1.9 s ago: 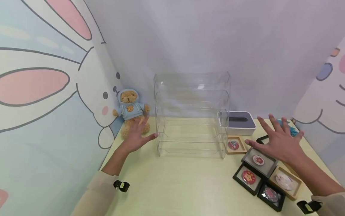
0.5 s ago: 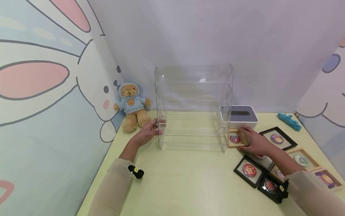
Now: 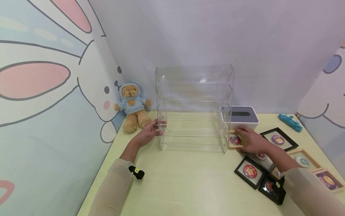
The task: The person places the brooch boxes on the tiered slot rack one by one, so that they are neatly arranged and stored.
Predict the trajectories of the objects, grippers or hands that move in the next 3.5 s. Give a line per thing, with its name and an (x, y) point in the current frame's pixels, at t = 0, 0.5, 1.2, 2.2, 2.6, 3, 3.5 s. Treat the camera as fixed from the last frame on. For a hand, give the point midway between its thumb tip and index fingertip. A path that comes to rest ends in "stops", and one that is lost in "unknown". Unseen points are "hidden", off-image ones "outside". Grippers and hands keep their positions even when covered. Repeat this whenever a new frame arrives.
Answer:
wooden box with red and green brooch: (236, 139) (235, 139) (247, 125) (253, 89) (230, 75) (209, 68) (190, 63)
right hand: (238, 142) (238, 141) (249, 127) (259, 88) (235, 75) (213, 66) (192, 60)

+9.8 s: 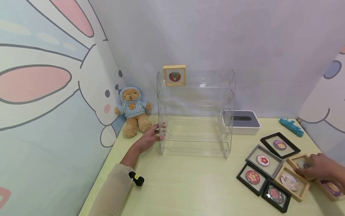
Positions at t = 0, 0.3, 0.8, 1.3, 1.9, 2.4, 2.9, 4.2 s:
wooden box with pale green brooch: hidden hidden (303, 144) (292, 126) (274, 109) (256, 92) (239, 76) (200, 71)

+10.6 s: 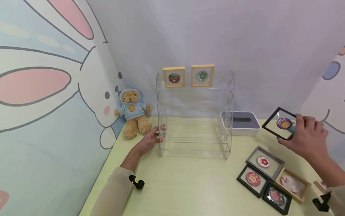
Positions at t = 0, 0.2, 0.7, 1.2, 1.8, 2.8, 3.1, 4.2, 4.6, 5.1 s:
black box with purple brooch: (283, 124) (279, 119) (271, 109) (257, 97) (226, 90) (190, 88) (183, 89) (174, 93) stops
right hand: (294, 130) (286, 125) (281, 112) (264, 100) (232, 93) (195, 89) (189, 89) (178, 93) (178, 93) (185, 94)

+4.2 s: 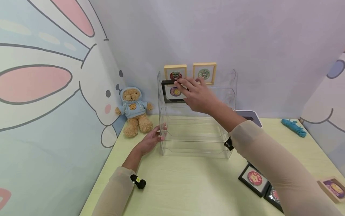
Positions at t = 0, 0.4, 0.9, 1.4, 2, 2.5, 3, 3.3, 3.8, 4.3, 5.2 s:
right hand: (179, 91) (180, 92) (187, 92) (207, 94) (237, 100) (253, 115) (264, 134) (266, 145) (269, 158) (272, 161) (274, 162)

